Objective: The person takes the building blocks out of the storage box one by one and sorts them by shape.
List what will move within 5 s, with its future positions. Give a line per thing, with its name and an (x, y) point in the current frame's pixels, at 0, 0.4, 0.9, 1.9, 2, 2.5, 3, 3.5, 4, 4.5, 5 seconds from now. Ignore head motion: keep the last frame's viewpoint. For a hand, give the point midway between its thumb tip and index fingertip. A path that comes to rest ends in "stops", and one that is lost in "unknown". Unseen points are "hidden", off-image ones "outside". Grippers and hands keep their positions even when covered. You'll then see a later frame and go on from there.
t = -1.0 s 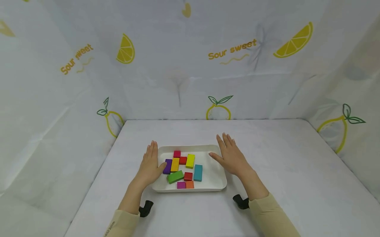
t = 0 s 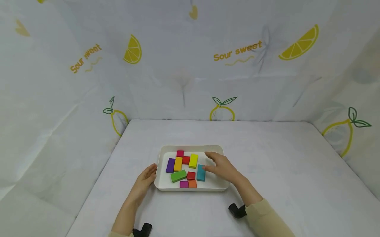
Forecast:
teal rectangular block: (201, 172) (201, 172) (201, 172) (201, 171) (202, 169) (216, 149) (227, 145) (230, 148) stops
right hand: (208, 161) (204, 167) (203, 171) (203, 172) (204, 169) (220, 150) (231, 145) (233, 149) (232, 151) stops

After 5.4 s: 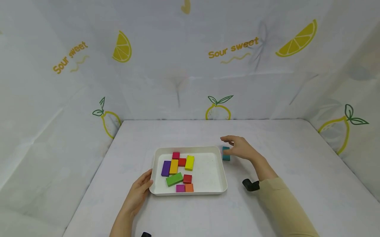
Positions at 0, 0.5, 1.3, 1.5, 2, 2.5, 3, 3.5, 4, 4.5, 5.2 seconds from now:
bright yellow rectangular block: (189, 163) (189, 163) (189, 163) (189, 163) (189, 163) (189, 163) (190, 164) (190, 163) (195, 157) (208, 153) (230, 151)
right hand: (226, 146) (206, 146) (194, 156) (195, 157) (195, 161) (195, 162) (194, 163) (194, 163) (200, 158) (213, 153) (237, 150)

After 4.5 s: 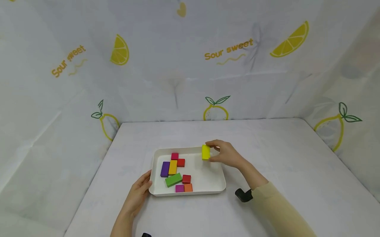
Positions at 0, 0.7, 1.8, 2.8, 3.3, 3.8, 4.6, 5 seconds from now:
bright yellow rectangular block: (205, 153) (228, 150) (233, 153) stops
right hand: (211, 153) (234, 150) (238, 153) (238, 154) (236, 148) (216, 142) (177, 164) (180, 174)

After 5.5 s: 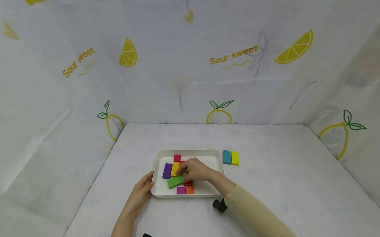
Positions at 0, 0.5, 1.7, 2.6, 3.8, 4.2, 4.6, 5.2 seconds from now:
green rectangular block: (176, 182) (176, 182) (179, 174) (227, 147) (247, 158) stops
right hand: (183, 179) (181, 182) (185, 174) (234, 148) (256, 161) (254, 161) stops

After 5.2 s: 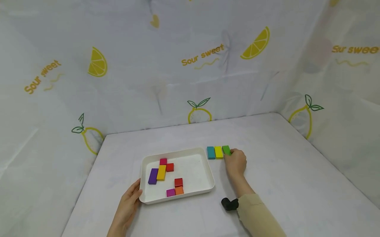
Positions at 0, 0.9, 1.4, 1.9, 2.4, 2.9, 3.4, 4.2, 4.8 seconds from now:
purple rectangular block: (153, 176) (153, 176) (153, 176) (153, 176) (153, 176) (152, 176) (153, 176) (154, 172) (174, 152)
right hand: (234, 153) (226, 143) (175, 151) (153, 168) (152, 173) (152, 175) (153, 175) (155, 172) (175, 152)

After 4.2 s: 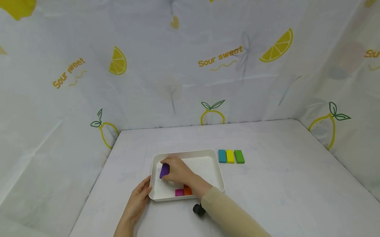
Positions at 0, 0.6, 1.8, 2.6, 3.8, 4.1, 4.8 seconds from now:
purple rectangular block: (165, 171) (185, 153) (243, 148) (248, 156) stops
right hand: (165, 171) (186, 152) (247, 146) (251, 154) (241, 146) (227, 145) (184, 155)

